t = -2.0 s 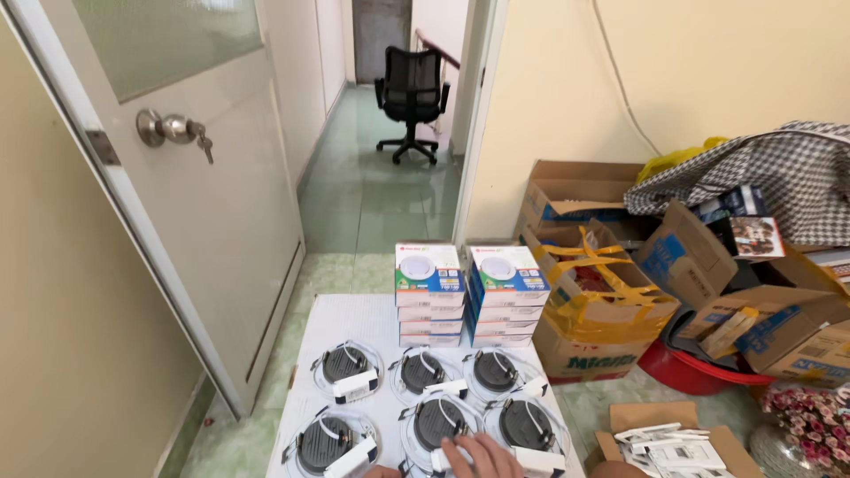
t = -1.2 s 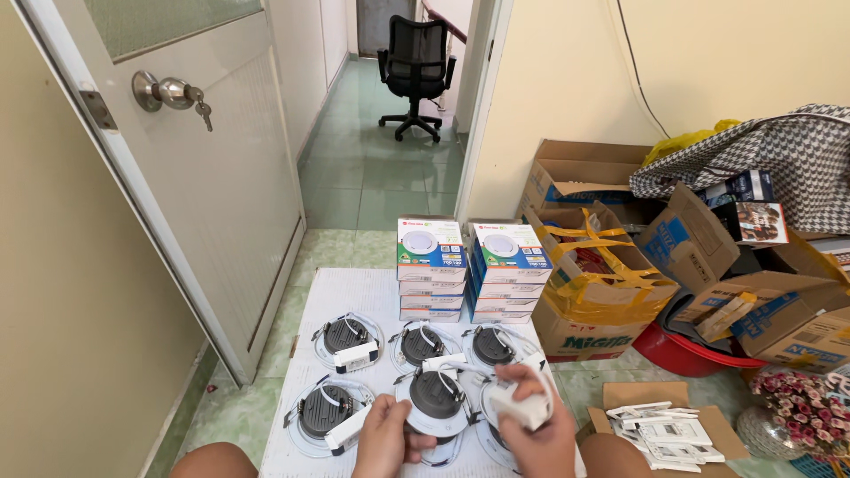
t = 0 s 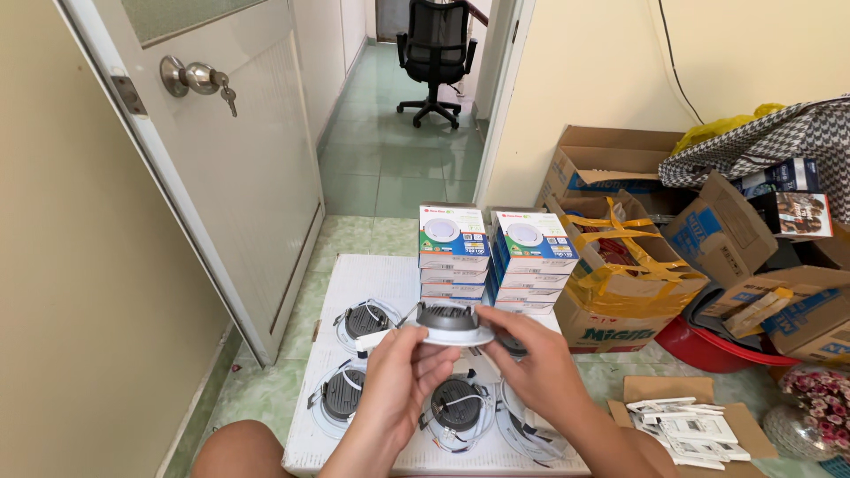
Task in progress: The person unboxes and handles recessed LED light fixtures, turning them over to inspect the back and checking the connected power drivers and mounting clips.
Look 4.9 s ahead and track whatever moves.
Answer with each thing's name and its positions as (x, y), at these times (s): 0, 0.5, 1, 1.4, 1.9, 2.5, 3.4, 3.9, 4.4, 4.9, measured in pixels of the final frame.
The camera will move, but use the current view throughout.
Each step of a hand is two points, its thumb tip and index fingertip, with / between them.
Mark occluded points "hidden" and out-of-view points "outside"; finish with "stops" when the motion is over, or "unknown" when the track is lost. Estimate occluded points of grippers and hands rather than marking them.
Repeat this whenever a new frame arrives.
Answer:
round LED downlight with wired white driver: (448, 323) (479, 287) (480, 283) (478, 280) (479, 281) (485, 282) (483, 278) (479, 273) (480, 277) (491, 281)
left hand: (424, 332)/(429, 331) (430, 303)/(418, 304) (435, 293)/(441, 282) (433, 288)/(434, 272) (433, 294)/(437, 275) (438, 300)/(438, 271) (451, 295)/(435, 251) (451, 281)/(447, 289) (453, 281)/(448, 303) (458, 301)/(453, 279)
right hand: (484, 345)/(479, 310) (515, 303)/(517, 283) (514, 299)/(519, 270) (519, 293)/(521, 266) (518, 292)/(520, 263) (525, 297)/(531, 277) (519, 288)/(516, 267) (525, 282)/(515, 293) (528, 281)/(518, 298) (532, 288)/(526, 270)

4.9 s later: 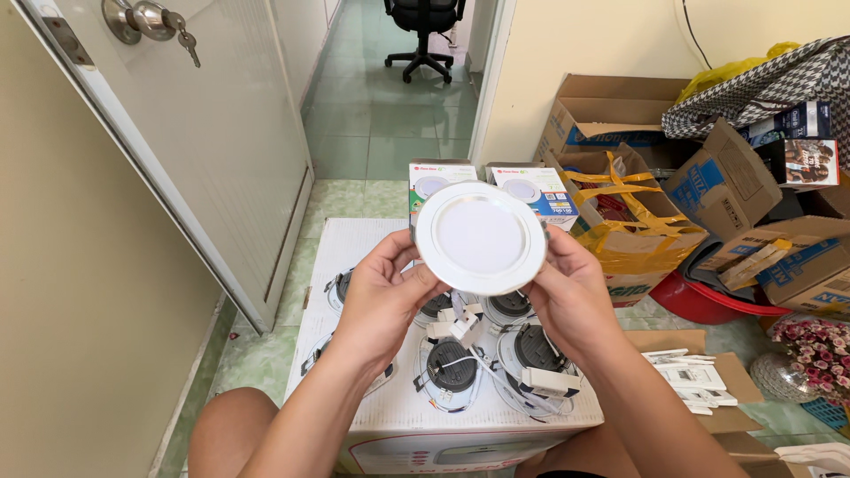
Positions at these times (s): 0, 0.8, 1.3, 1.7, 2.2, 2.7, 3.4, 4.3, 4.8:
round LED downlight with wired white driver: (479, 238) (501, 260) (521, 270) (489, 227) (468, 231) (457, 249) (475, 237) (466, 255) (474, 239)
left hand: (444, 260)/(438, 238) (481, 261)/(486, 225) (500, 283)/(512, 246) (434, 245)/(431, 217) (424, 261)/(402, 219) (452, 303)/(433, 233) (437, 250)/(421, 225) (449, 268)/(420, 257) (455, 270)/(418, 231)
right hand: (523, 244)/(517, 225) (492, 288)/(492, 260) (503, 274)/(484, 255) (529, 235)/(525, 213) (520, 227)/(519, 207) (478, 251)/(481, 223) (508, 263)/(514, 210) (499, 264)/(496, 263) (500, 280)/(517, 232)

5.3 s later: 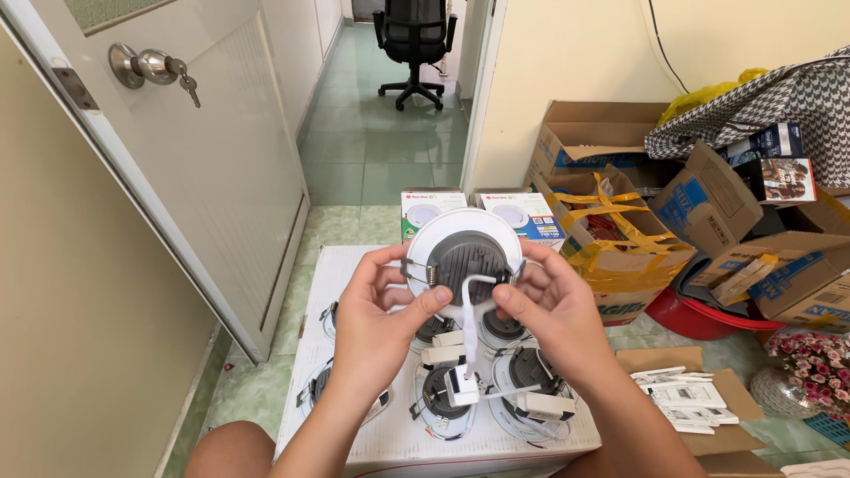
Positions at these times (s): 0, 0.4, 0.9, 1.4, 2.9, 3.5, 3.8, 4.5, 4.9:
round LED downlight with wired white driver: (465, 263) (466, 282) (469, 265) (462, 279) (469, 266) (461, 262) (452, 268) (448, 272) (469, 264)
left hand: (445, 293)/(412, 252) (434, 284)/(421, 268) (418, 277)/(420, 271) (420, 278)/(414, 267) (453, 300)/(440, 277) (415, 284)/(416, 279) (431, 280)/(437, 291) (430, 292)/(437, 295) (465, 392)/(472, 353)
right hand: (501, 293)/(509, 249) (513, 276)/(507, 264) (534, 260)/(507, 273) (513, 276)/(502, 266) (489, 296)/(499, 297) (501, 288)/(505, 300) (478, 307)/(481, 302) (480, 306)/(485, 297) (515, 286)/(512, 293)

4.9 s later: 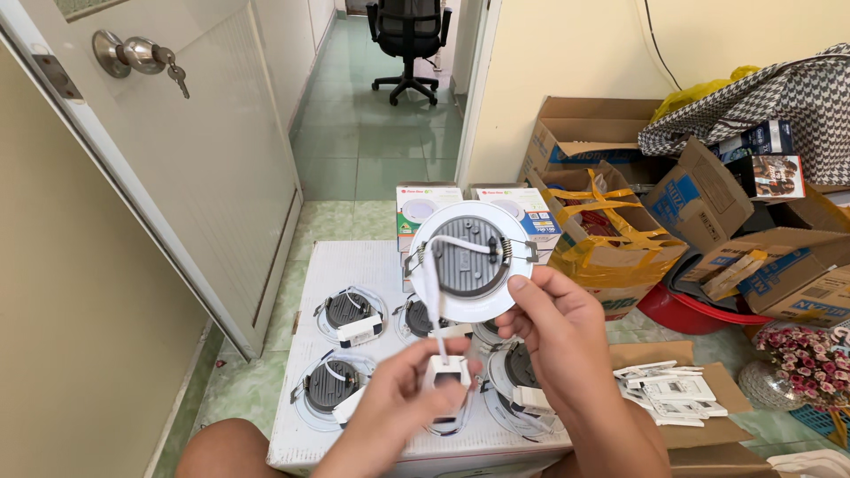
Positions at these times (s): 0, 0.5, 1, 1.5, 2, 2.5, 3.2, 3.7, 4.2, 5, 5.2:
round LED downlight with wired white driver: (467, 259) (445, 362) (433, 361) stops
left hand: (464, 388)/(471, 349) (453, 384)/(475, 376) (438, 353)/(479, 348) (449, 359)/(483, 352) (445, 370)/(478, 364) (459, 383)/(470, 369) (462, 387)/(466, 372) (466, 396)/(468, 372) stops
right hand: (514, 282)/(511, 288) (471, 393)/(471, 400) (478, 408)/(475, 385) (487, 446)/(483, 413) (465, 453)/(481, 405) (482, 424)/(483, 409) (497, 413)/(465, 432) (506, 408)/(466, 416) (504, 411)/(455, 419) (486, 427)/(471, 425) (502, 416)/(473, 426)

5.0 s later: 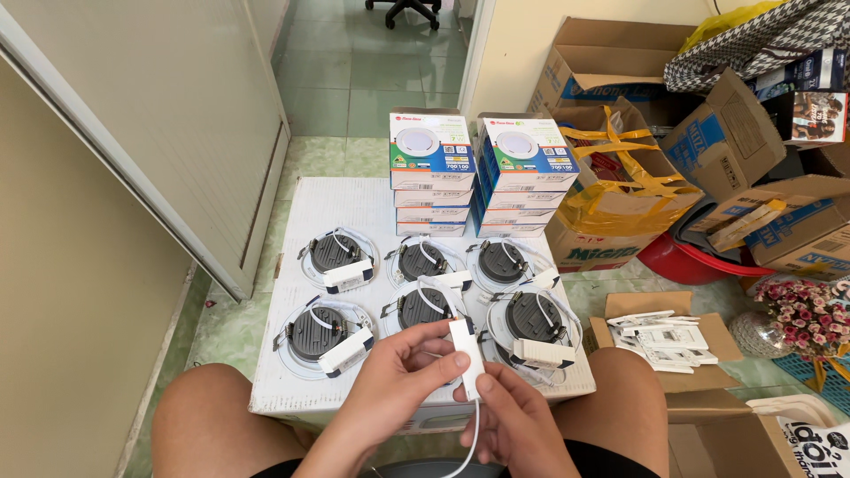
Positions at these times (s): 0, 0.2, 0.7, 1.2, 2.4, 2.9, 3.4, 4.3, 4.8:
left hand: (464, 360)/(456, 329) (461, 356)/(463, 328) (458, 354)/(467, 328) (453, 357)/(456, 336) (431, 347)/(431, 310) (407, 347)/(443, 309) (438, 345)/(436, 321) (419, 348)/(404, 323) (474, 341)/(437, 307)
right hand: (480, 378)/(465, 375) (498, 368)/(467, 376) (491, 372)/(467, 383) (473, 386)/(470, 368) unknown

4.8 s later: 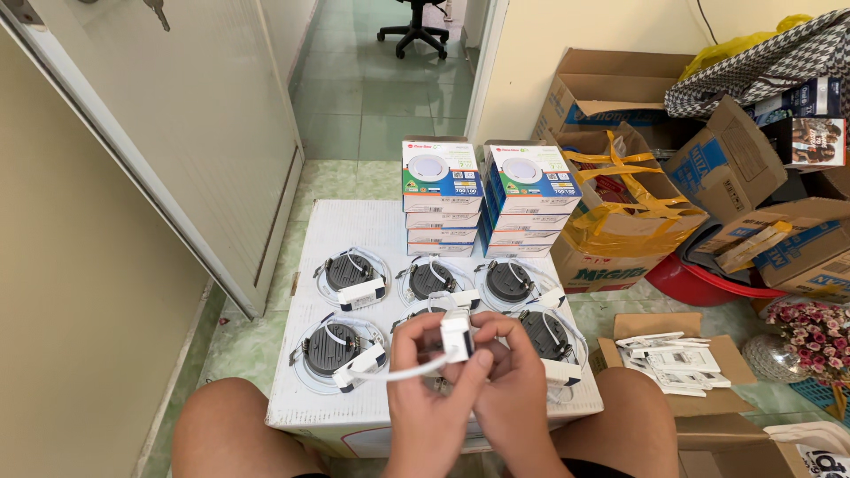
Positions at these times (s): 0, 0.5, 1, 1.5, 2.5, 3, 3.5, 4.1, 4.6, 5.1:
round LED downlight with wired white driver: (442, 337) (436, 336) (433, 333) (429, 337) (447, 329) (460, 338) (444, 354) (451, 397) (470, 415) (459, 400)
left hand: (481, 357)/(446, 324) (391, 316)/(395, 324) (391, 326)/(408, 316) (427, 363)/(416, 355) (425, 368)/(390, 330) (414, 363)/(401, 325) (430, 363)/(413, 340) (441, 407)/(423, 361) (459, 428)/(444, 379) (447, 401)/(432, 331)
right hand: (444, 368)/(480, 343) (446, 397)/(447, 383) (464, 386)/(456, 380) (452, 329)/(458, 305) (467, 356)/(480, 331) (482, 372)/(505, 339) (475, 382)/(496, 352) (494, 357)/(480, 332) (473, 360)/(462, 341) (507, 362)/(481, 339)

